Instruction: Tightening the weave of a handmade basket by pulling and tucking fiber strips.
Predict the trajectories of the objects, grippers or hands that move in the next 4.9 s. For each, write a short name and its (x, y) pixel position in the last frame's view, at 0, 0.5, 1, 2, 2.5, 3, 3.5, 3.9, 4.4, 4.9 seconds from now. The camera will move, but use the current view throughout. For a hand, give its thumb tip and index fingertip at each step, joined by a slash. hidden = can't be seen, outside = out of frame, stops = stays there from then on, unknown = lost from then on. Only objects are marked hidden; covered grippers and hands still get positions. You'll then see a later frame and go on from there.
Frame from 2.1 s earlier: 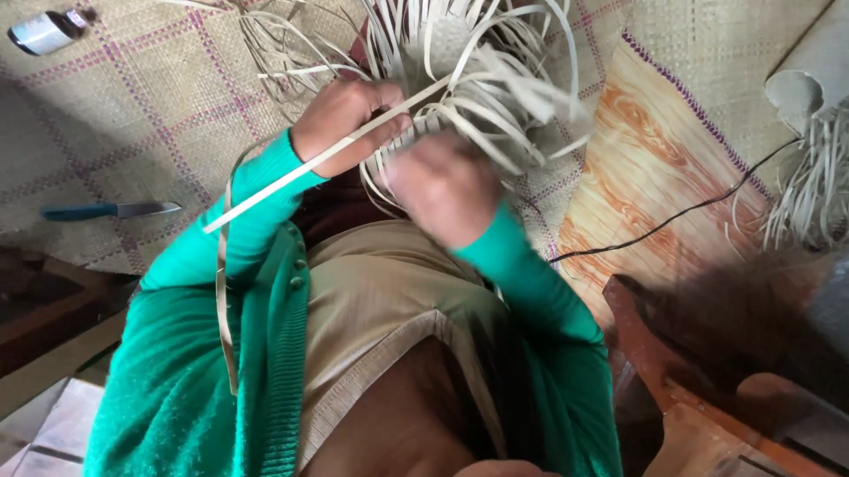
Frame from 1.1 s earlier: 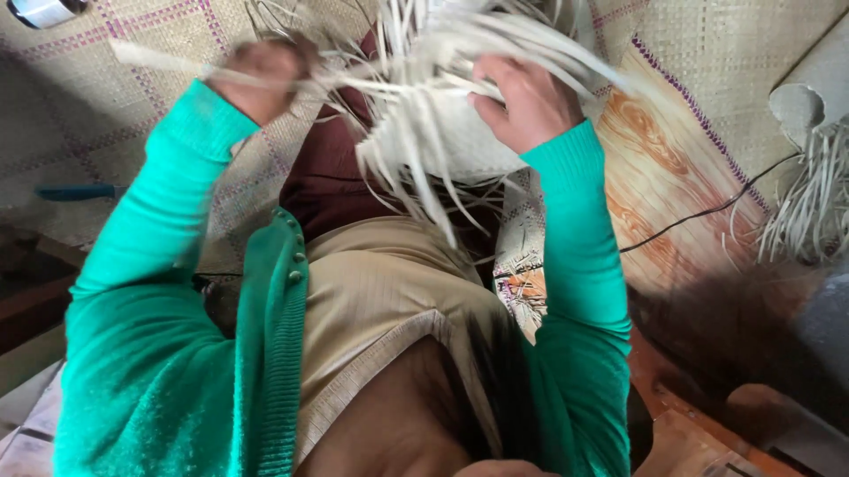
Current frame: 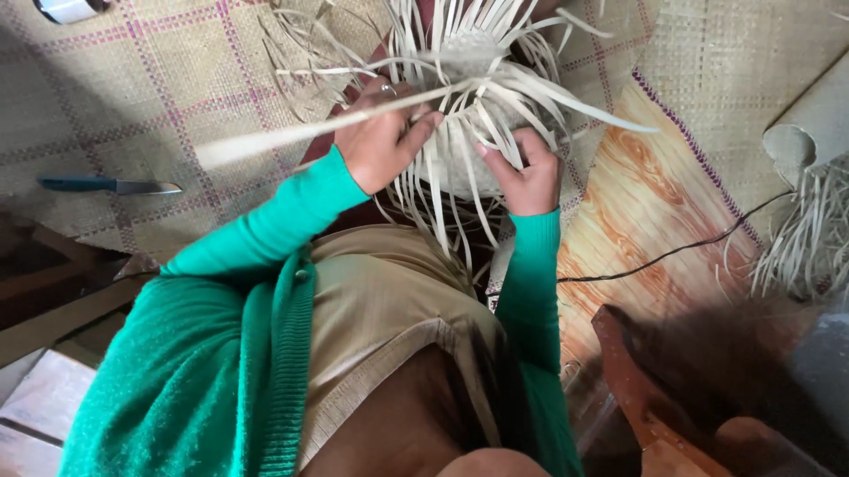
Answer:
partly woven pale fiber basket: (467, 109) (496, 109) (502, 107) (459, 86) (455, 96) (456, 93) (456, 94) (455, 92) (457, 94) (457, 100)
left hand: (430, 118)/(419, 116) (489, 117)/(470, 118) (502, 117)/(485, 115) (404, 106)/(411, 95) (404, 122)/(410, 121) (417, 130)/(414, 137) (407, 129)/(415, 128) (410, 126)/(412, 127) (417, 126)/(417, 125) (419, 130)/(426, 121)
right hand: (484, 151)/(499, 149) (464, 181)/(544, 135) (459, 171)/(526, 157) (476, 277)/(474, 244) (434, 155)/(433, 128) (430, 125)/(439, 125) (415, 160)/(411, 149) (473, 155)/(472, 150) (439, 152)/(441, 137) (471, 145)/(460, 137)

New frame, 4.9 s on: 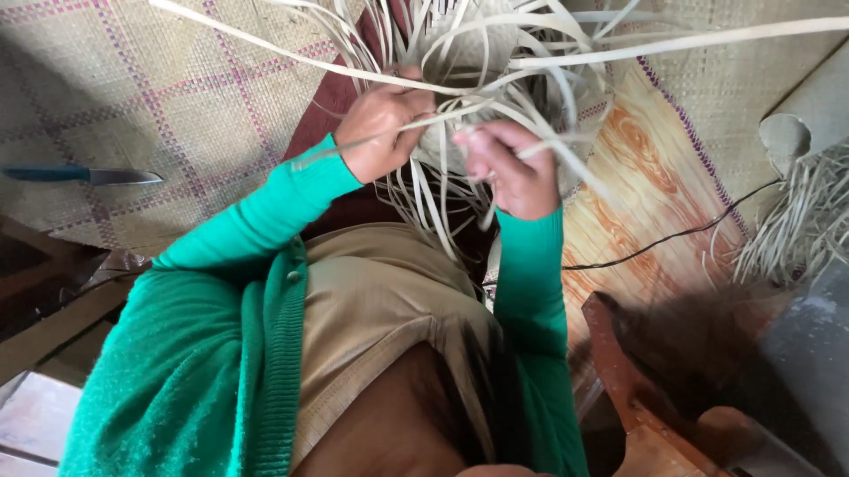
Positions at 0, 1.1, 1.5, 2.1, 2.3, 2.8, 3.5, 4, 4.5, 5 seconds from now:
partly woven pale fiber basket: (467, 90) (470, 90) (474, 94) (479, 93) (483, 92) (481, 91) (479, 93) (483, 93) (487, 93) (501, 98)
left hand: (425, 121)/(433, 112) (424, 118)/(438, 101) (439, 114)/(445, 103) (445, 124)/(462, 102) (445, 123)/(463, 106) (445, 124)/(461, 113) (446, 115)/(454, 102) (454, 113)/(460, 94) (448, 131)/(467, 98) (461, 112)/(474, 97)
right hand: (481, 140)/(469, 131) (488, 155)/(496, 149) (440, 150)/(445, 143) (480, 124)/(480, 107) (496, 120)/(501, 96) (471, 124)/(479, 104) (463, 151)/(464, 135) (470, 158)/(477, 147) (481, 99)/(494, 91) (531, 176)/(587, 119)

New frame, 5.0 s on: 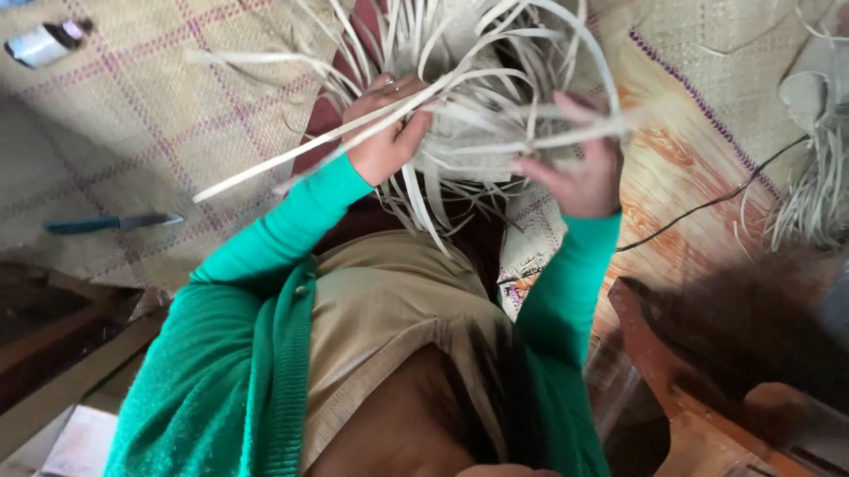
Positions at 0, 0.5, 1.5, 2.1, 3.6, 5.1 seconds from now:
partly woven pale fiber basket: (464, 93) (467, 97) (458, 98) (451, 93) (452, 84) (426, 79)
left hand: (428, 112)/(438, 96) (425, 111)/(432, 99) (426, 106)/(428, 98) (428, 103)/(427, 87) (342, 142)/(390, 141) (373, 90)/(350, 91)
right hand: (507, 164)/(552, 99) (498, 331)/(481, 300) (543, 253)/(549, 237) (450, 139)/(458, 136) (429, 140)/(442, 143) (430, 148)/(431, 143)

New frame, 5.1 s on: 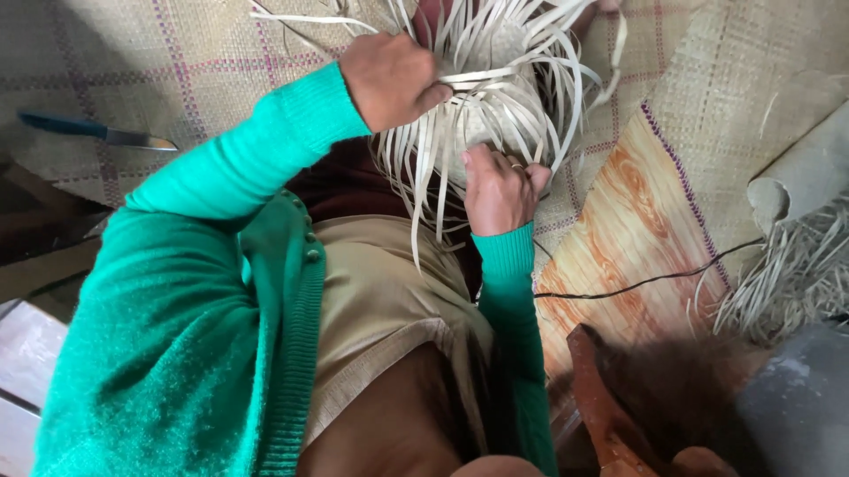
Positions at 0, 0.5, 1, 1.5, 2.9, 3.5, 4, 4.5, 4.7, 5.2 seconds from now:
partly woven pale fiber basket: (488, 95) (487, 96) (497, 96) (502, 98) (499, 116) (517, 115) (509, 111) (494, 111) (501, 116) (501, 105)
left hand: (435, 88)/(412, 81) (435, 81)/(423, 76) (428, 90)/(444, 89) (442, 97)/(435, 93) (456, 122)/(441, 126) (507, 137)/(494, 135) (505, 134)/(486, 130) (472, 121)/(460, 112) (463, 124)/(446, 120) (455, 121)/(457, 119)
right hand: (470, 158)/(473, 155) (470, 155)/(473, 155) (471, 159)/(473, 160) (474, 159)/(475, 159) (472, 220)/(464, 199) (455, 184)/(509, 152) (486, 172)/(497, 157) (431, 189)/(492, 161) (466, 236)/(501, 190) (560, 292)/(570, 270)

